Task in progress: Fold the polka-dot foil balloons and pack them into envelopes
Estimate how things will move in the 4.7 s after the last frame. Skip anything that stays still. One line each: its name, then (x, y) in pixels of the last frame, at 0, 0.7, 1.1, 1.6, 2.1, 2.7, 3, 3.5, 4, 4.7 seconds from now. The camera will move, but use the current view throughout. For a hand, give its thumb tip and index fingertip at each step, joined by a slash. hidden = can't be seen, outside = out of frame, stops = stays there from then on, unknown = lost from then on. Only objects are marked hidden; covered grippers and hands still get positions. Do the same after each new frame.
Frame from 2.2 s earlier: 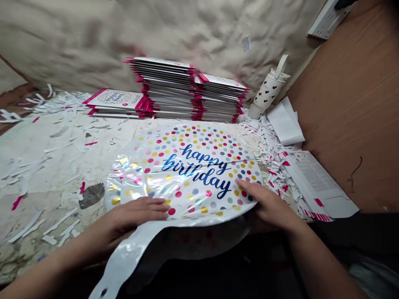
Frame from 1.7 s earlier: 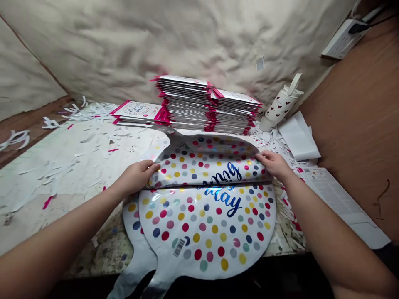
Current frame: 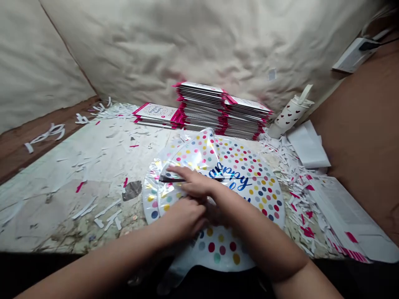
polka-dot birthday foil balloon: (193, 158) (243, 129) (223, 189) (213, 204) (218, 211) (213, 187) (210, 185) (225, 203) (226, 209) (217, 192)
right hand: (182, 186)/(167, 172) (260, 129)/(255, 129) (245, 219)/(234, 208) (242, 235)/(228, 228) (251, 231)/(240, 226) (240, 180)/(239, 188) (234, 196)/(231, 179) (246, 218)/(250, 193) (237, 216)/(230, 214) (211, 193)/(215, 175)

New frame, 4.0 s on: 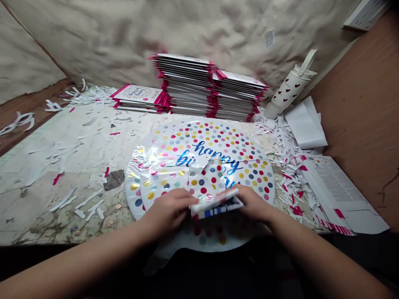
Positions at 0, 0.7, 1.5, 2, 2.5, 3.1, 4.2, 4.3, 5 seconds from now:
polka-dot birthday foil balloon: (213, 195) (205, 178) (220, 185) (231, 191) (259, 183) (246, 193) hidden hidden hidden
white and pink envelope: (340, 193) (340, 193) (241, 163) (197, 194) (196, 211) (195, 211) (224, 199) (223, 213) (225, 229)
left hand: (190, 204)/(198, 204) (191, 174)/(188, 178) unknown
right hand: (224, 201)/(217, 199) (198, 180)/(203, 161) (259, 191)/(250, 174) (239, 198)/(235, 192) (262, 186)/(262, 182) (247, 195)/(243, 189) (242, 175)/(237, 159) (236, 170)/(233, 160) (212, 195)/(206, 199)

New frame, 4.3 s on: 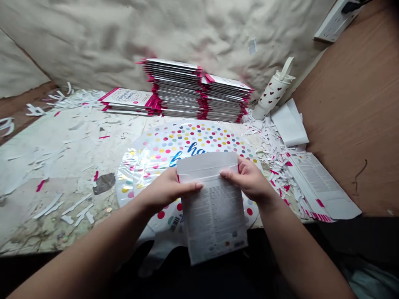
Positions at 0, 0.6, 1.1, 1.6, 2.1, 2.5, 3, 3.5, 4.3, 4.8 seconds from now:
white and pink envelope: (213, 208) (213, 223) (212, 222) (204, 199) (191, 187) (191, 181) (193, 172) (189, 176) (208, 182) (87, 95)
left hand: (203, 182)/(201, 169) (197, 205)/(197, 211) (198, 203)/(198, 211) (188, 197)/(187, 211) (166, 204)/(180, 194) (185, 223)/(187, 217) (176, 192)/(174, 190) (182, 194)/(182, 195) (172, 195)/(184, 169) (78, 108)/(87, 102)
right hand: (224, 167)/(222, 158) (203, 193)/(198, 197) (207, 195)/(200, 198) (257, 172)/(256, 164) (211, 203)/(197, 197) (208, 217)/(204, 215) (205, 203)/(192, 191) (196, 210)/(186, 202) (223, 188)/(223, 166) (225, 159)/(225, 147)

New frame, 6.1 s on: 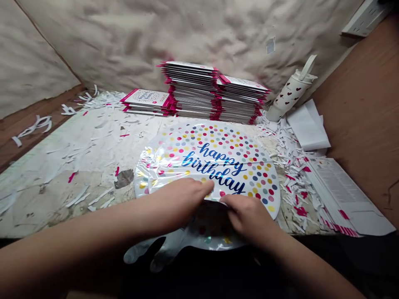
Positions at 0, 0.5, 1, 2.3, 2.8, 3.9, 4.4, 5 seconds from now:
polka-dot birthday foil balloon: (212, 173) (208, 172) (214, 147) (206, 150) (186, 144) (203, 174) (203, 191) (205, 193)
left hand: (195, 196)/(204, 193) (166, 202)/(184, 199) (162, 155)/(161, 161) (224, 186)/(214, 162) unknown
right hand: (232, 209)/(223, 205) (266, 208)/(254, 189) (267, 148)/(265, 153) (259, 143)/(267, 136) (169, 177)/(153, 159) (226, 205)/(213, 196) (226, 222)/(213, 217) (237, 208)/(229, 210)

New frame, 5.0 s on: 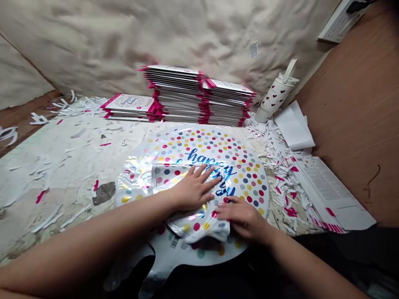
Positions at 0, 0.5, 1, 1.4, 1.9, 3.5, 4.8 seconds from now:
polka-dot birthday foil balloon: (195, 202) (189, 184) (185, 189) (205, 209) (210, 200) (201, 210) (253, 183)
white and pink envelope: (329, 191) (329, 191) (329, 191) (329, 191) (329, 191) (329, 191) (193, 206)
left hand: (215, 196)/(223, 180) (160, 187)/(167, 169) (198, 233)/(197, 201) (188, 217)/(202, 199) (187, 214)/(195, 214) (183, 200)/(189, 194) (191, 231)/(189, 236)
right hand: (228, 217)/(219, 219) (218, 173)/(223, 184) (218, 199)/(208, 191) (226, 217)/(235, 187) (223, 209)/(218, 212) (290, 179)/(288, 162) (256, 185)/(255, 180)

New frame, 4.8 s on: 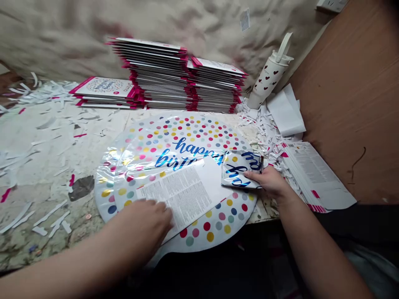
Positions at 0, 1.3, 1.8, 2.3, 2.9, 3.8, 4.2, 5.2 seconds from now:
polka-dot birthday foil balloon: (241, 171) (221, 172) hidden hidden hidden hidden hidden hidden
white and pink envelope: (180, 198) (187, 211) (202, 182) (205, 206) (208, 208) (187, 187) (185, 177) (184, 171)
left hand: (175, 223)/(174, 227) (211, 181)/(209, 182) (194, 165)/(193, 143) (183, 201)/(176, 222) (187, 202)/(183, 227) (153, 215)/(170, 205) (172, 221)/(175, 220) (167, 196)/(166, 195)
right hand: (244, 173)/(243, 168) (219, 168)/(221, 163) (220, 173)/(216, 155) (197, 187)/(189, 186) (191, 198)/(188, 203) (199, 209)/(185, 204) (197, 216)/(192, 211) (181, 215)/(171, 208)

